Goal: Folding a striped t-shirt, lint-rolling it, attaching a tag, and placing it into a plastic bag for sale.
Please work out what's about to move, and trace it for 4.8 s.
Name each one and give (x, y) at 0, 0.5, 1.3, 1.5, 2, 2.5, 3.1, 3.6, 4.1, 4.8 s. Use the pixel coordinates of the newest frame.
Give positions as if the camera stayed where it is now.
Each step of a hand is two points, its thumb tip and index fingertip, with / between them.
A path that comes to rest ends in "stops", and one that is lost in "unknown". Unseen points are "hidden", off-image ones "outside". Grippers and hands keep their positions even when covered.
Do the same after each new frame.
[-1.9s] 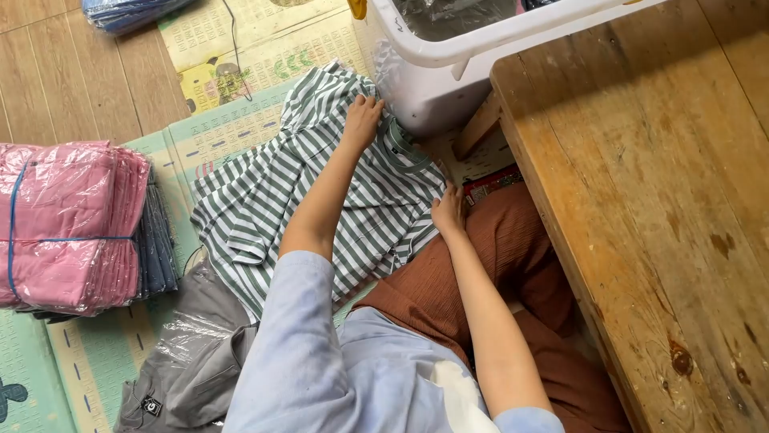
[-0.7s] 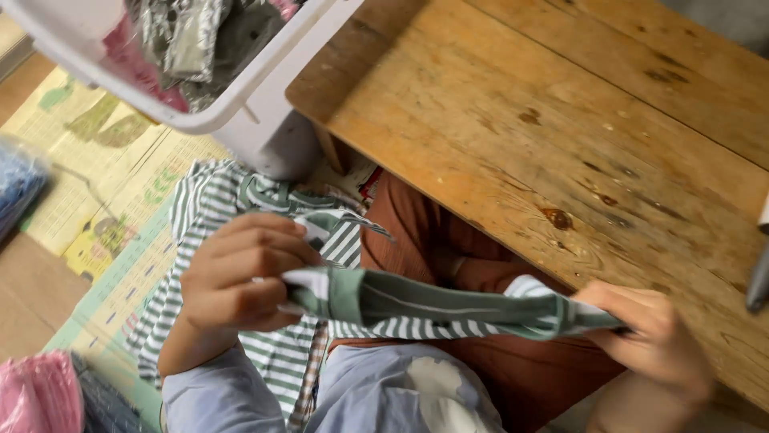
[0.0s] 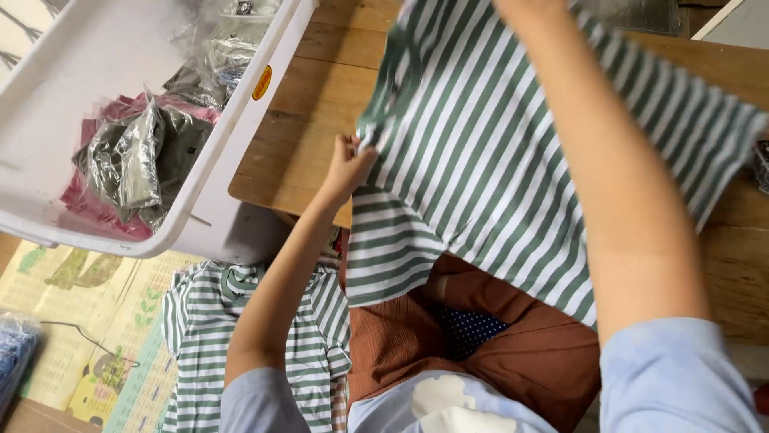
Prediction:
green and white striped t-shirt: (517, 156) (522, 168) (510, 147) (510, 148) (505, 157) (507, 158) (501, 158) stops
lint roller with gray handle: (679, 171) (679, 171) (679, 171) (702, 157) (597, 126) (581, 134) (534, 66) (529, 26) (510, 70) (582, 168)
left hand: (370, 148)/(358, 140) (422, 166)/(405, 132) (467, 160)/(446, 120) (527, 196)/(527, 155) (581, 291)/(595, 237) (582, 285)/(584, 234) (585, 287)/(588, 236) (576, 280)/(579, 238) (581, 280)/(579, 237) (517, 213)/(528, 202)
right hand: (527, 62)/(517, 37) (551, 116)/(587, 105) (680, 182)/(727, 177) (699, 195)/(712, 205) (610, 162)/(625, 158) (596, 170)/(608, 171) (541, 99)/(554, 95) (527, 53)/(546, 44) (514, 108)/(530, 100) (601, 211)/(613, 223)

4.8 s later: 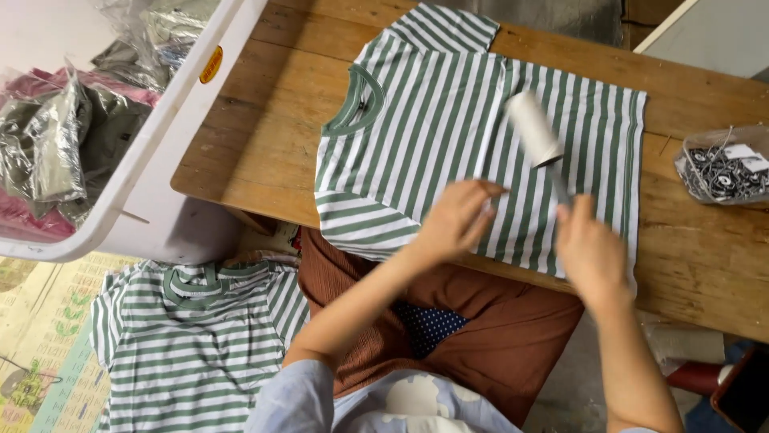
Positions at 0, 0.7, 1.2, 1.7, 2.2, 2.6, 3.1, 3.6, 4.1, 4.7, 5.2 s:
green and white striped t-shirt: (475, 150) (480, 143) (483, 139) (482, 138) (479, 135) (479, 135) (479, 135) (474, 143) stops
lint roller with gray handle: (548, 160) (595, 249) (503, 208) (398, 247) (401, 183) (395, 142) (397, 89) (445, 66) (612, 111) (611, 200) (595, 265)
left hand: (493, 209)/(503, 198) (414, 167)/(403, 131) (422, 141)/(418, 106) (381, 93)/(392, 92) (330, 60)/(379, 77) (339, 47)/(363, 27) (458, 145)/(469, 83) (455, 145)/(450, 101) unknown
right hand: (570, 203)/(581, 214) (585, 300)/(598, 311) (535, 246)/(544, 234) (446, 255)/(449, 239) (433, 221)/(438, 209) (424, 179)/(434, 177) (433, 147)/(438, 140) (464, 95)/(474, 95) (605, 142)/(624, 143) (609, 242)/(619, 261) (610, 313)/(622, 326)

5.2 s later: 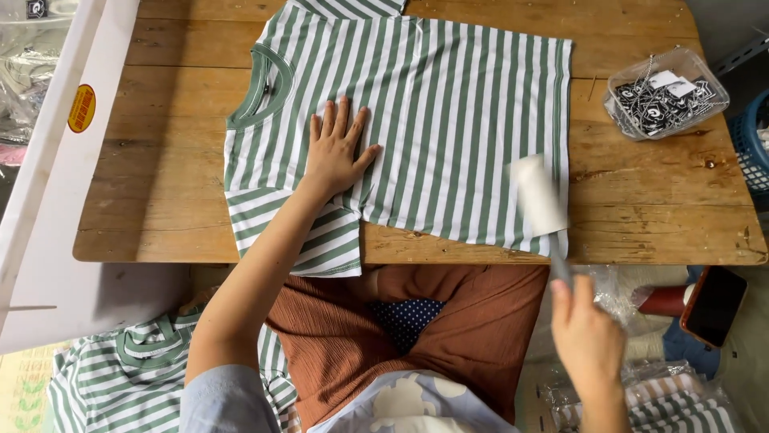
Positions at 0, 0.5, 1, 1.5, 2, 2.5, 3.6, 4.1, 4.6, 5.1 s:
green and white striped t-shirt: (396, 130) (393, 129) (398, 139) (397, 123) (363, 133) (404, 129) (385, 123) (391, 119) stops
lint roller with gray handle: (549, 229) (639, 203) (642, 199) (628, 182) stops
left hand: (377, 144)/(362, 105) (373, 144)/(356, 105) (265, 222)/(212, 199) (214, 176)/(224, 181) outside (215, 24)/(236, 1) (328, 146)/(305, 107) stops
right hand: (568, 280)/(583, 289) (648, 259)/(664, 261) (634, 246)/(655, 238) (595, 165)/(598, 163) unknown

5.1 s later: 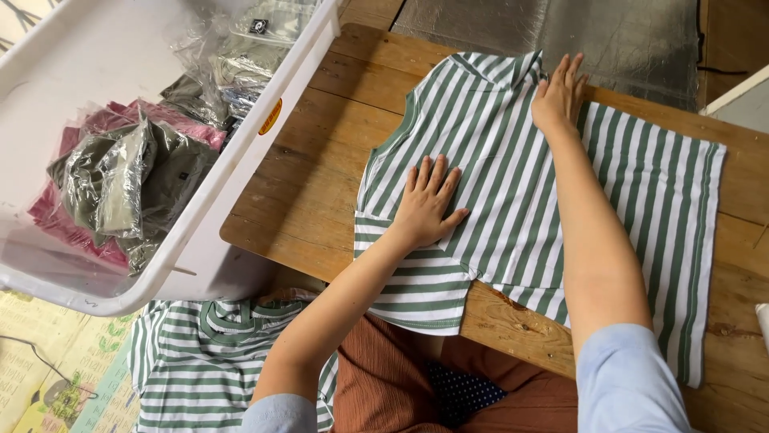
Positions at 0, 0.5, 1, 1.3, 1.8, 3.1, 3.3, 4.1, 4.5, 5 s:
green and white striped t-shirt: (526, 204) (527, 205) (523, 200) (525, 199) (528, 198) (516, 202) (517, 201) (494, 197) (498, 200) (486, 203)
lint roller with gray handle: (764, 322) (764, 322) (764, 322) outside (551, 298) (694, 205) (564, 190) (594, 104) (518, 78) (497, 110)
left hand: (465, 209)/(455, 166) (466, 210)/(456, 168) (463, 211)/(453, 167) (462, 211)/(453, 167) (462, 209)/(452, 167) (462, 210)/(452, 167) (462, 212)/(451, 168) (454, 210)/(441, 167) (455, 211)/(443, 167) (447, 191)/(418, 142)
right hand: (537, 85)/(555, 59) (529, 76)/(535, 30) (647, 254)/(665, 212) outside (582, 351)/(590, 351) (681, 231)/(696, 257) (592, 225)/(613, 224) (585, 134)/(606, 137) (513, 109)/(533, 105) (506, 145)/(527, 141)

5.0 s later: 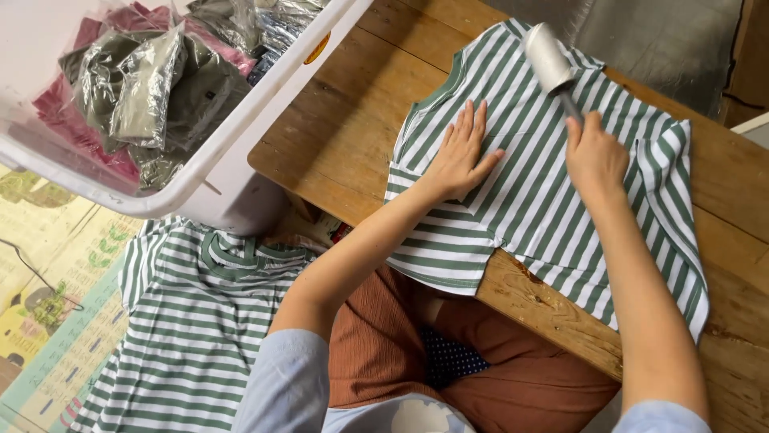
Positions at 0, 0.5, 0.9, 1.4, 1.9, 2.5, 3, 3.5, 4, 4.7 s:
green and white striped t-shirt: (541, 174) (548, 190) (552, 187) (557, 193) (582, 183) (578, 184) (588, 187) stops
lint roller with gray handle: (561, 87) (468, 199) (498, 234) (526, 223) (520, 112) (651, 201) (725, 309) (711, 354) outside outside
left hand: (503, 156)/(486, 100) (424, 96)/(426, 106) (433, 121)/(435, 111) (450, 123)/(444, 91) (510, 192)/(499, 140) (509, 200)/(504, 156) stops
right hand: (570, 121)/(589, 123) (492, 226)/(511, 223) (516, 278)/(533, 272) (548, 256)/(563, 257) (542, 136)/(558, 133) (640, 240)/(660, 244) (690, 347)/(696, 367) (694, 397)/(696, 420) outside (658, 268)/(658, 250)

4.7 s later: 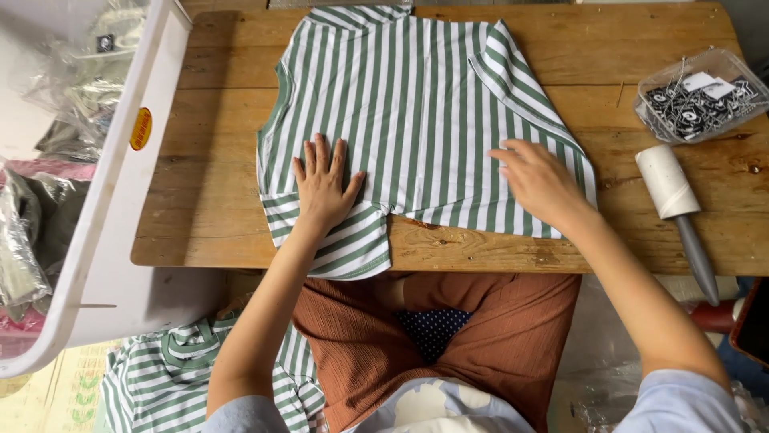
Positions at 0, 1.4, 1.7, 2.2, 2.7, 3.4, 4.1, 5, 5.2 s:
green and white striped t-shirt: (411, 132) (400, 130) (404, 135) (413, 145) (417, 150) (437, 127) (427, 127) (429, 142) (429, 143)
left hand: (363, 173)/(340, 138) (334, 221)/(319, 181) (316, 294)/(303, 253) (298, 282)/(296, 267) (278, 273)/(280, 262) (281, 89)/(263, 82) (262, 161)/(258, 151) (265, 188)/(263, 176) (268, 189)/(262, 166)
right hand: (514, 162)/(507, 147) (531, 237)/(530, 184) (558, 247)/(552, 222) (563, 289)/(562, 253) (576, 286)/(567, 271) (594, 153)/(603, 136) (585, 195)/(586, 177) (588, 225)/(576, 206) (587, 225)/(577, 205)

